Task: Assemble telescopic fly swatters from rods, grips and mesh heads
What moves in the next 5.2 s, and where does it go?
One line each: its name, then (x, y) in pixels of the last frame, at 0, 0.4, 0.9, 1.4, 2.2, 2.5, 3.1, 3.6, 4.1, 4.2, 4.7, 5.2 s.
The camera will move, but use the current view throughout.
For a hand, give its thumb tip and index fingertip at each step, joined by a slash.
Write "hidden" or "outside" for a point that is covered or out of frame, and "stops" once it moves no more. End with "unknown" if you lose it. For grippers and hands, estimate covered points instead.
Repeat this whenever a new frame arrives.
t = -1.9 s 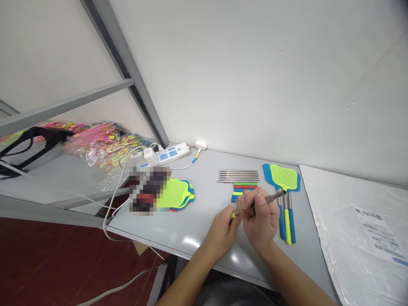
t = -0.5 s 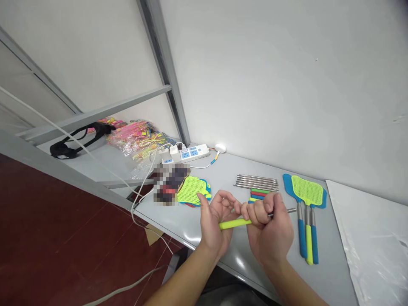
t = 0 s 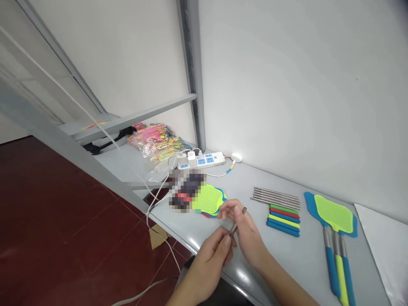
lime green mesh swatter head: (208, 199) (204, 199) (211, 209) outside outside outside outside outside outside outside outside outside
telescopic metal rod: (237, 224) (181, 224) (190, 233) outside outside outside outside outside outside outside outside outside
lime green handle grip: (215, 247) (184, 249) (190, 263) outside outside outside outside hidden hidden hidden hidden hidden
left hand: (228, 232)/(234, 247) (185, 234)/(192, 238) (193, 249)/(199, 251) outside outside outside outside outside outside outside outside outside
right hand: (237, 206)/(223, 208) (202, 224)/(205, 201) (226, 216)/(216, 210) outside outside outside outside outside outside outside outside outside

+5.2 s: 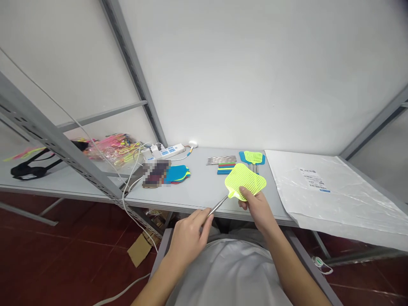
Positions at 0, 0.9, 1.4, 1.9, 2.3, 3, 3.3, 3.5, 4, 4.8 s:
lime green mesh swatter head: (244, 182) (245, 181) (243, 182) (299, 166) (291, 166) (272, 166) (268, 167) (267, 172) (273, 180) (313, 165)
telescopic metal rod: (219, 205) (220, 206) (219, 210) (268, 192) (262, 202) (251, 199) (246, 193) (244, 193) (243, 196) (258, 186)
lime green handle grip: hidden hidden (203, 234) (241, 212) (241, 227) hidden hidden hidden hidden hidden
left hand: (210, 220)/(213, 211) (211, 220)/(215, 214) (213, 215)/(222, 227) (261, 195)/(267, 208) (255, 210)/(266, 223) (250, 204)/(250, 217) (244, 201)/(248, 199) (242, 200)/(245, 202) (240, 202)/(238, 208) (231, 201)/(230, 209)
right hand: (241, 187)/(240, 192) (241, 187)/(241, 196) (238, 191)/(236, 195) (284, 176)/(283, 177) (278, 183)/(271, 188) (259, 182)/(254, 189) (255, 181)/(248, 186) (250, 184)/(247, 186) (250, 188)/(252, 195) (250, 183)/(247, 196)

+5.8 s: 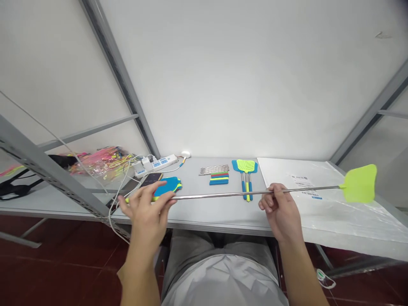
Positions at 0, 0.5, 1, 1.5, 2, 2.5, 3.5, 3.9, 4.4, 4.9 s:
lime green mesh swatter head: (360, 184) (381, 187) (348, 185) (329, 179) (320, 183) (367, 180) (308, 199) (314, 203) (297, 202) (268, 214)
telescopic metal rod: (255, 193) (269, 192) (243, 198) (221, 197) (204, 203) (242, 192) (229, 202) (224, 205) (222, 206) (224, 214)
lime green handle grip: (150, 199) (162, 196) (117, 214) (113, 215) (96, 218) (133, 201) (167, 204) (159, 207) (167, 209) (192, 216)
left hand: (172, 196)/(175, 196) (174, 205)/(181, 198) (145, 206)/(161, 209) (130, 209)/(141, 206) (109, 216)/(120, 212) (151, 196)/(163, 197) (160, 198)/(155, 200) (150, 203)/(144, 204) (162, 205)/(159, 210) (183, 203)/(185, 219)
right hand: (278, 184)/(272, 190) (278, 187)/(269, 192) (267, 189)/(260, 194) (269, 185)/(261, 187) (297, 184)/(285, 188) (285, 183)/(275, 189) (288, 184)/(271, 179) (301, 197)/(282, 178) (280, 199)/(267, 182) (257, 205)/(247, 189)

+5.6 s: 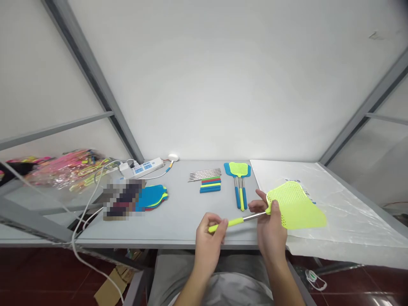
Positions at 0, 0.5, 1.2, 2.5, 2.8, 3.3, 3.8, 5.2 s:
lime green mesh swatter head: (295, 206) (258, 163) (253, 169) (242, 168) stops
telescopic metal rod: (254, 216) (256, 191) (254, 181) (242, 181) stops
lime green handle grip: (226, 224) (256, 204) (255, 192) (242, 194) (242, 195) (245, 199) stops
telescopic metal rod: hidden (203, 178) (203, 178) (203, 178) (203, 178) (203, 178) (202, 180) (215, 145)
left hand: (225, 219)/(223, 226) (245, 215)/(251, 211) (235, 217)/(237, 207) (237, 216)/(238, 203) (237, 215)/(238, 202) (224, 205)/(230, 195) (199, 197)/(203, 189) (200, 200)/(202, 194)
right hand: (272, 200)/(257, 191) (249, 198)/(248, 198) (251, 190)/(257, 182) (241, 187)/(243, 183) (241, 187)/(242, 184) (236, 187)/(238, 185) (203, 178)/(202, 181) (208, 145)/(208, 142)

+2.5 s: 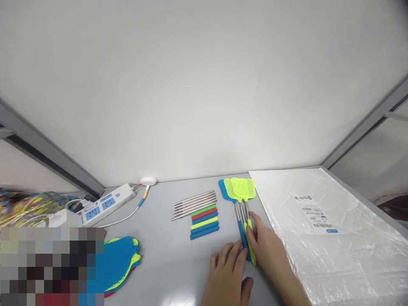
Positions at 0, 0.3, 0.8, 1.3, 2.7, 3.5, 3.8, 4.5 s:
lime green handle grip: (251, 231) (251, 232) (256, 239) stops
blue handle grip: (205, 233) (205, 233) (205, 233) (205, 233) (209, 245) outside outside outside
telescopic metal rod: (194, 212) (194, 212) (194, 212) (194, 216) (211, 183) outside outside outside
left hand: (251, 276)/(248, 251) (253, 281)/(250, 252) (235, 279)/(241, 258) (192, 262)/(197, 243) (195, 269)/(196, 255) outside outside outside
right hand: (250, 225)/(250, 214) (249, 226)/(248, 216) (244, 231)/(245, 221) (196, 224)/(195, 225) (202, 201)/(201, 193) unknown

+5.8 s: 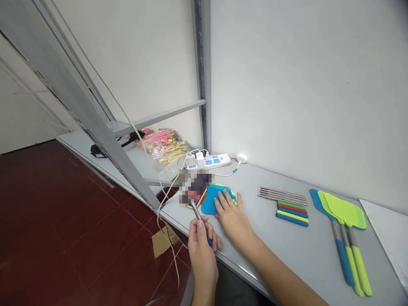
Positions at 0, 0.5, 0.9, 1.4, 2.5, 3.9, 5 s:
blue handle grip: (208, 238) (235, 250) hidden hidden hidden hidden (267, 302)
telescopic metal rod: (197, 212) (251, 222) (338, 304) outside outside outside outside
blue mesh swatter head: (217, 200) (281, 199) outside outside outside hidden hidden
left hand: (201, 221)/(207, 221) (246, 240)/(248, 236) outside outside outside outside outside
right hand: (217, 212)/(214, 199) (303, 211)/(299, 204) outside unknown

